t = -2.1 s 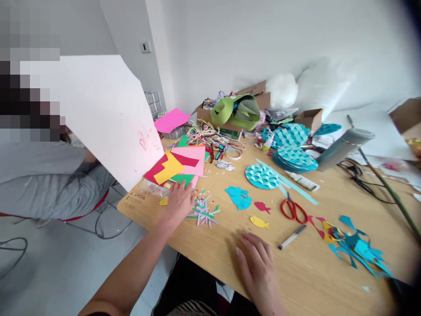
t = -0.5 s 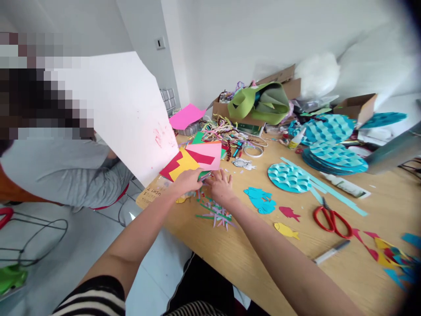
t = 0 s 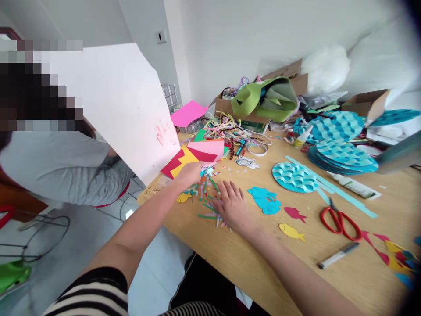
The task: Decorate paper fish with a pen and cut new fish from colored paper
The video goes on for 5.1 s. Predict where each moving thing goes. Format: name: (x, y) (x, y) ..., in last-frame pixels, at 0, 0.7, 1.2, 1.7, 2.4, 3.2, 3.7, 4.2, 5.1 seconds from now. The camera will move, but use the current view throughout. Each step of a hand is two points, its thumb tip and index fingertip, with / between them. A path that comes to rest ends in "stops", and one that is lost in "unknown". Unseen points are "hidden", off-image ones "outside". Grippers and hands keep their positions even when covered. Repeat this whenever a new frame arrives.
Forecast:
stack of colored paper: (205, 153) (205, 150) (205, 150) (205, 150) (205, 151) (205, 150) (205, 150) (205, 151) (204, 167)
bunch of pastel paper strips: (213, 208) (204, 196) (201, 193) (203, 196) (201, 190) (199, 193) (201, 196) (204, 194) hidden
left hand: (197, 175)/(203, 165) (194, 169)/(199, 162) (195, 170)/(201, 163) (194, 171)/(200, 162) (195, 171)/(202, 163) (194, 171)/(200, 163) (199, 172)/(202, 164) (201, 172)/(201, 168) (213, 197)/(209, 182)
right hand: (216, 199)/(217, 186) (201, 206)/(212, 188) (199, 197)/(208, 184) (201, 206)/(211, 189) (198, 198)/(210, 183) (199, 176)/(198, 173) (211, 159)/(200, 167) (212, 162)/(205, 168) (223, 233)/(220, 216)

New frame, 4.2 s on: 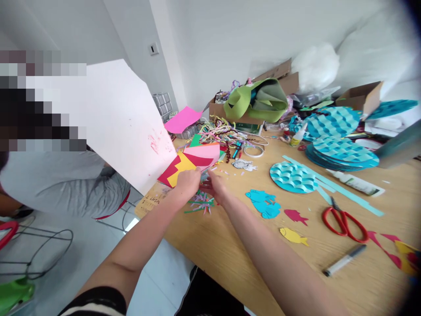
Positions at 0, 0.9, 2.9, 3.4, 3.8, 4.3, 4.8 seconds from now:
stack of colored paper: (200, 157) (199, 173) stops
pile of colored paper scraps: (402, 257) (402, 257) (402, 257) (402, 257) (402, 257) outside outside
left hand: (197, 178)/(197, 174) (210, 203)/(206, 188) (243, 186)/(233, 176) (233, 199)/(224, 185) (238, 203)/(235, 190) (235, 203)/(236, 194) (234, 203)/(237, 197)
right hand: (207, 168)/(200, 174) (221, 242)/(218, 224) unknown

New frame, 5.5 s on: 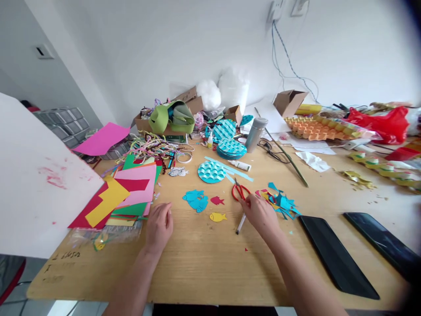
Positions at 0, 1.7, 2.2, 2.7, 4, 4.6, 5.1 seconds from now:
yellow paper sheet: (109, 199) (109, 199) (113, 193) (113, 189) (162, 248) (179, 268) (181, 288)
left hand: (168, 210)/(173, 204) (133, 218)/(136, 206) (116, 203)/(111, 198) (116, 203)/(113, 198) (154, 251)/(158, 245) (151, 256)/(160, 243) (172, 269)/(171, 268)

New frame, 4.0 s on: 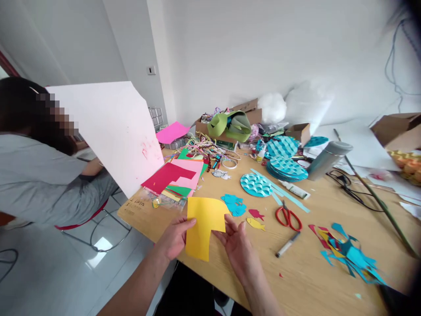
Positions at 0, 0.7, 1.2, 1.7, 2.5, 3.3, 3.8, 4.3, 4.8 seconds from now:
yellow paper sheet: (203, 222) (213, 245) (212, 259) (216, 227) (209, 252) (209, 258) (214, 281) (210, 296) (220, 290)
red-handled scissors: (287, 215) (287, 215) (287, 215) (287, 215) (285, 214) (327, 291) outside outside outside
left hand: (198, 221)/(199, 220) (195, 223)/(199, 221) (208, 240)/(205, 242) (210, 230)/(214, 224) (189, 289)/(205, 271) (202, 274)/(203, 288) (205, 298)/(206, 313) outside (223, 296)/(229, 297)
right hand: (241, 221)/(223, 218) (233, 238)/(234, 246) (245, 259)/(240, 250) outside (284, 211)/(298, 221) (316, 284)/(312, 291) outside (238, 315)/outside outside

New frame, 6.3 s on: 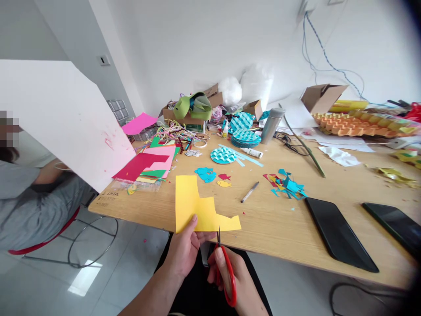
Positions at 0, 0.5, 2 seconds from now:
left hand: (201, 215)/(201, 207) (201, 216)/(203, 210) (206, 224)/(203, 214)

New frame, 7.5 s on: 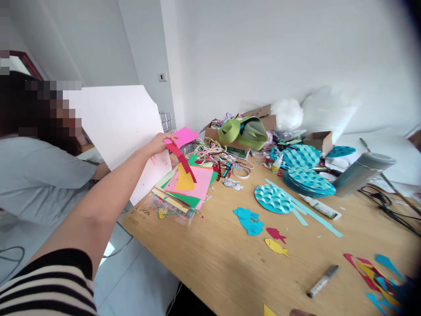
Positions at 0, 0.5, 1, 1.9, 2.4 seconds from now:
red paper sheet: (180, 158) (187, 139) (231, 244) (259, 313) outside
left hand: (176, 148)/(176, 146) (177, 124)/(176, 119) (243, 220)/(236, 214) (278, 283)/(270, 268) (284, 287)/(273, 271)

